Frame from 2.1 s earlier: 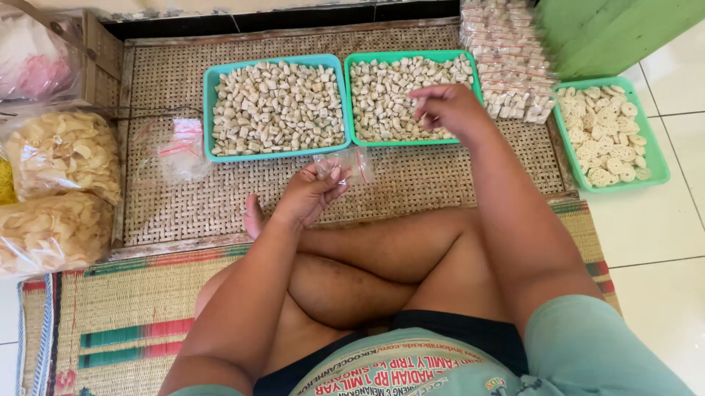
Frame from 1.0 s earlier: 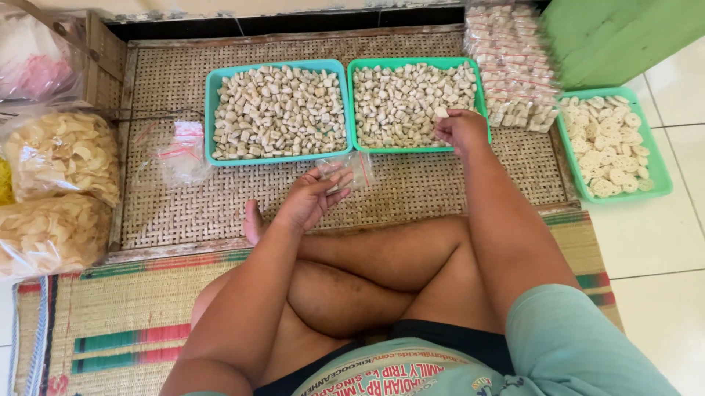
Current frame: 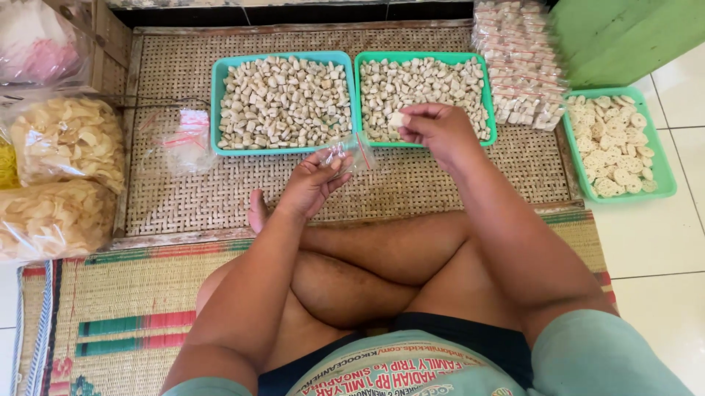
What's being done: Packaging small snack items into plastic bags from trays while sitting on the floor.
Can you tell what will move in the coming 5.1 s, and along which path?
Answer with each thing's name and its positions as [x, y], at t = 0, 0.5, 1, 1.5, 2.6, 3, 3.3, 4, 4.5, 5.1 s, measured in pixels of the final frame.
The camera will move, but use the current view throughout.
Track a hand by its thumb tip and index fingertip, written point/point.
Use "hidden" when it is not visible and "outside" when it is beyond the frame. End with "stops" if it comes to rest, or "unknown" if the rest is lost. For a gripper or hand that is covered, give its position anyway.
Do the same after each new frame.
small clear zip bag: [348, 155] [357, 165] [349, 170] [345, 169] [343, 179] [346, 180] [347, 181] [351, 185] [348, 174] [354, 160]
pale snack piece: [399, 119] [377, 158] [358, 167] [344, 163] [336, 168] [339, 166] [341, 168] [343, 170] [330, 162] [336, 148]
left hand: [338, 164]/[336, 150] [348, 172]/[347, 155] [355, 174]/[352, 162] [354, 170]/[350, 163] [344, 168]/[347, 173] [341, 170]/[351, 169] [338, 166]/[349, 174] [339, 170]/[352, 177] [326, 164]/[336, 168] [334, 151]/[345, 157]
right hand: [402, 118]/[403, 112] [380, 159]/[382, 151] [368, 167]/[369, 158] [361, 179]/[354, 169] [357, 194]/[343, 183] [364, 190]/[349, 187] [365, 194]/[361, 204] [367, 193]/[364, 203] [418, 138]/[408, 131] [461, 95]/[462, 90]

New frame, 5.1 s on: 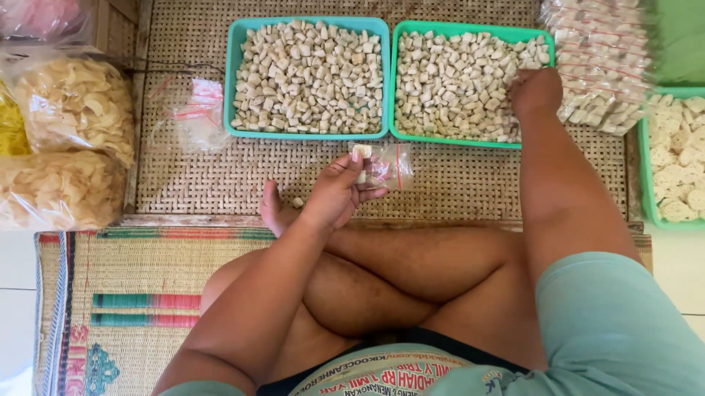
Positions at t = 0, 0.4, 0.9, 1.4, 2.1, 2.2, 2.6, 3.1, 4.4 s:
small clear zip bag: [382, 166] [377, 162] [376, 175] [385, 191] [387, 197] [387, 199] [385, 194] [381, 194] [373, 156]
pale snack piece: [362, 151] [357, 150] [362, 163] [378, 175] [379, 180] [381, 184] [374, 178] [365, 179] [348, 148]
pale snack piece: hidden [493, 83] [409, 182] [402, 199] [392, 203] [389, 205] [375, 200] [365, 201] [353, 168]
left hand: [359, 155]/[371, 161] [352, 152]/[367, 155] [357, 165]/[372, 167] [375, 177]/[388, 179] [380, 184]/[392, 187] [386, 187]/[395, 188] [376, 179]/[385, 179] [369, 179]/[377, 183] [352, 148]/[361, 143]
right hand: [516, 83]/[518, 77] [494, 82]/[493, 77] [416, 185]/[418, 174] [397, 200]/[402, 187] [387, 208]/[393, 204] [387, 207]/[394, 204] [387, 204]/[390, 193] [400, 204]/[397, 185] [502, 80]/[507, 68]

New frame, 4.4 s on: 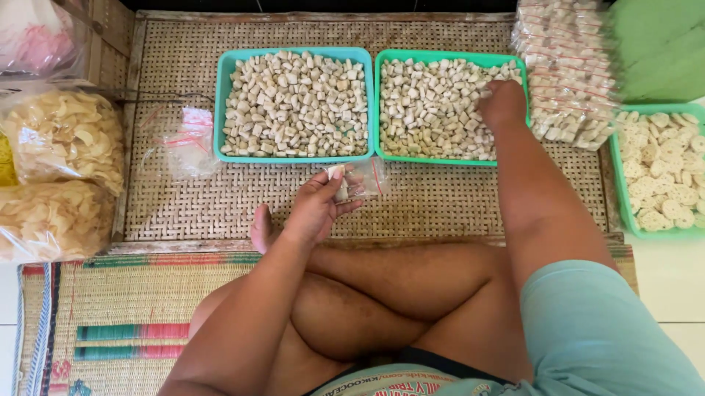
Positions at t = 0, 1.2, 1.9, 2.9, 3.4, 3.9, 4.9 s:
small clear zip bag: [360, 179] [356, 195] [358, 204] [363, 212] [363, 215] [364, 221] [353, 201]
pale snack piece: [336, 172] [335, 187] [341, 189] [347, 196] [353, 199] [355, 203] [332, 189]
pale snack piece: [342, 191] [340, 208] [344, 211] [346, 218] [352, 221] [353, 225] [333, 210]
pale snack piece: [485, 92] [390, 200] [376, 213] [373, 218] [372, 222] [366, 232] [348, 211]
left hand: [339, 172]/[348, 167] [338, 186]/[348, 183] [346, 188]/[354, 185] [348, 194]/[360, 196] [358, 199]/[368, 199] [359, 200]/[370, 201] [334, 189]/[344, 189]
right hand: [481, 103]/[486, 91] [400, 201]/[400, 196] [385, 217]/[382, 204] [382, 220]/[380, 215] [381, 226]/[380, 221] [376, 233]/[372, 227] [480, 129]/[477, 113]

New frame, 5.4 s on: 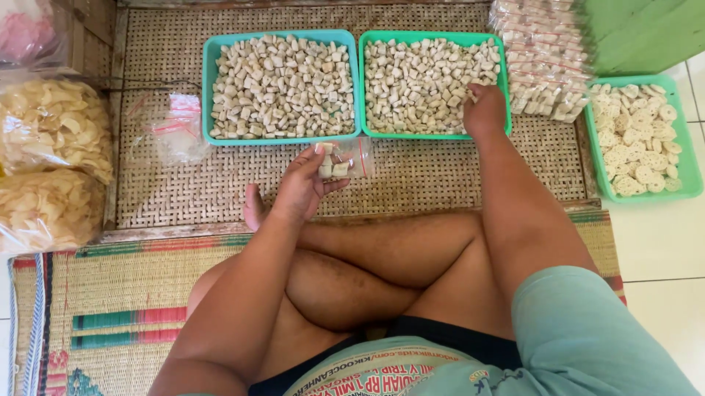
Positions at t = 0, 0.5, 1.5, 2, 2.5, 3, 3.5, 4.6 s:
small clear zip bag: [344, 160] [348, 160] [342, 167] [354, 176] [345, 179] [339, 180] [343, 187] [346, 167]
pale snack piece: [324, 148] [329, 150] [323, 158] [334, 165] [327, 168] [323, 170] [328, 175] hidden
pale snack piece: [340, 169] [345, 170] [340, 176] [350, 184] hidden hidden hidden hidden
pale snack piece: [470, 95] [463, 87] [385, 165] [367, 172] [352, 169] [343, 170] [346, 176] [341, 157]
left hand: [322, 148]/[335, 144] [328, 150]/[337, 148] [326, 161]/[331, 151] [346, 171]/[346, 162] [352, 173]/[343, 165] [354, 179]/[346, 166] [349, 178]/[348, 174] [343, 156]/[340, 156]
right hand: [467, 103]/[467, 90] [468, 88]/[465, 84] [395, 168]/[396, 158] [375, 174]/[376, 162] [366, 180]/[368, 175] [368, 185]/[357, 176] [367, 194]/[355, 193] [434, 108]/[437, 101]

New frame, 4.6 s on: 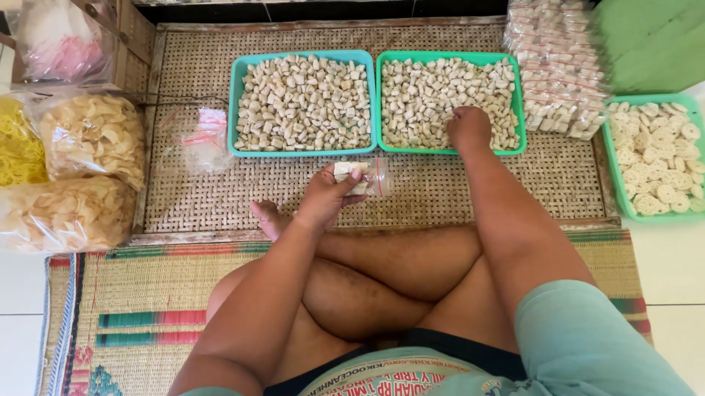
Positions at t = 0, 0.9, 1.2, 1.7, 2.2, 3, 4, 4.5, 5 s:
small clear zip bag: [362, 178] [343, 174] [345, 172] [348, 169] [354, 182] [364, 195] stops
pale snack piece: [358, 168] [339, 165] [340, 162] [343, 159] [351, 171] hidden hidden hidden hidden
pale snack piece: hidden hidden [412, 125] [420, 108] [384, 184] [375, 199] [370, 204] [371, 208] [369, 210]
left hand: [360, 168]/[357, 167] [339, 164]/[339, 163] [342, 161]/[342, 160] [346, 160]/[344, 159] [351, 173]/[351, 170] [368, 187]/[367, 183] [371, 190]/[370, 186] stops
right hand: [449, 124]/[453, 117] [447, 127]/[444, 120] [416, 131]/[413, 123] [418, 110]/[419, 106] [391, 185]/[392, 177] [383, 200]/[382, 189] [376, 203]/[380, 198] [384, 206]/[384, 195] [384, 211]/[380, 195]

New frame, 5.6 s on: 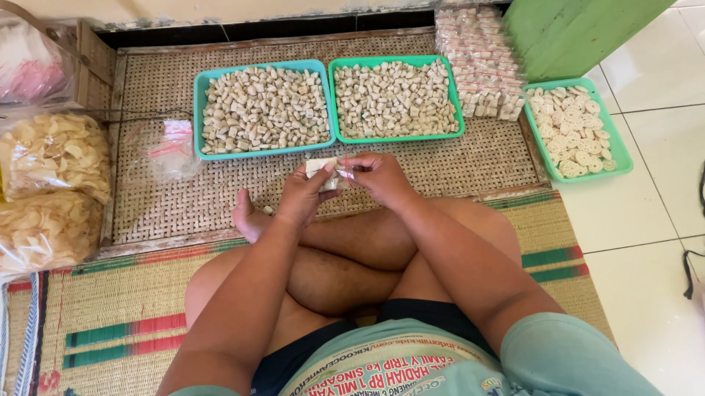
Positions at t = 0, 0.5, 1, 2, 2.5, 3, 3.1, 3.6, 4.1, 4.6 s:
small clear zip bag: [328, 173] [326, 173] [327, 173] [314, 160] [320, 157] [309, 155] [310, 157] [324, 165] [328, 169] [327, 170]
pale snack piece: hidden hidden hidden hidden [416, 113] [364, 113] [355, 126] [344, 165] [343, 175] [338, 174]
left hand: [334, 163]/[331, 162] [333, 164]/[330, 162] [332, 163]/[324, 163] [316, 150]/[308, 153] [321, 146]/[313, 148] [308, 145]/[300, 146] [309, 147]/[300, 148] [324, 157]/[314, 158] [331, 161]/[321, 162] [328, 161]/[321, 162]
right hand: [344, 177]/[340, 164] [343, 177]/[337, 164] [341, 179]/[337, 165] [428, 107]/[428, 104] [417, 117]/[419, 111] [367, 115]/[369, 111] [360, 129]/[360, 123] [348, 166]/[350, 160] [346, 175]/[347, 171] [347, 172]/[347, 165]

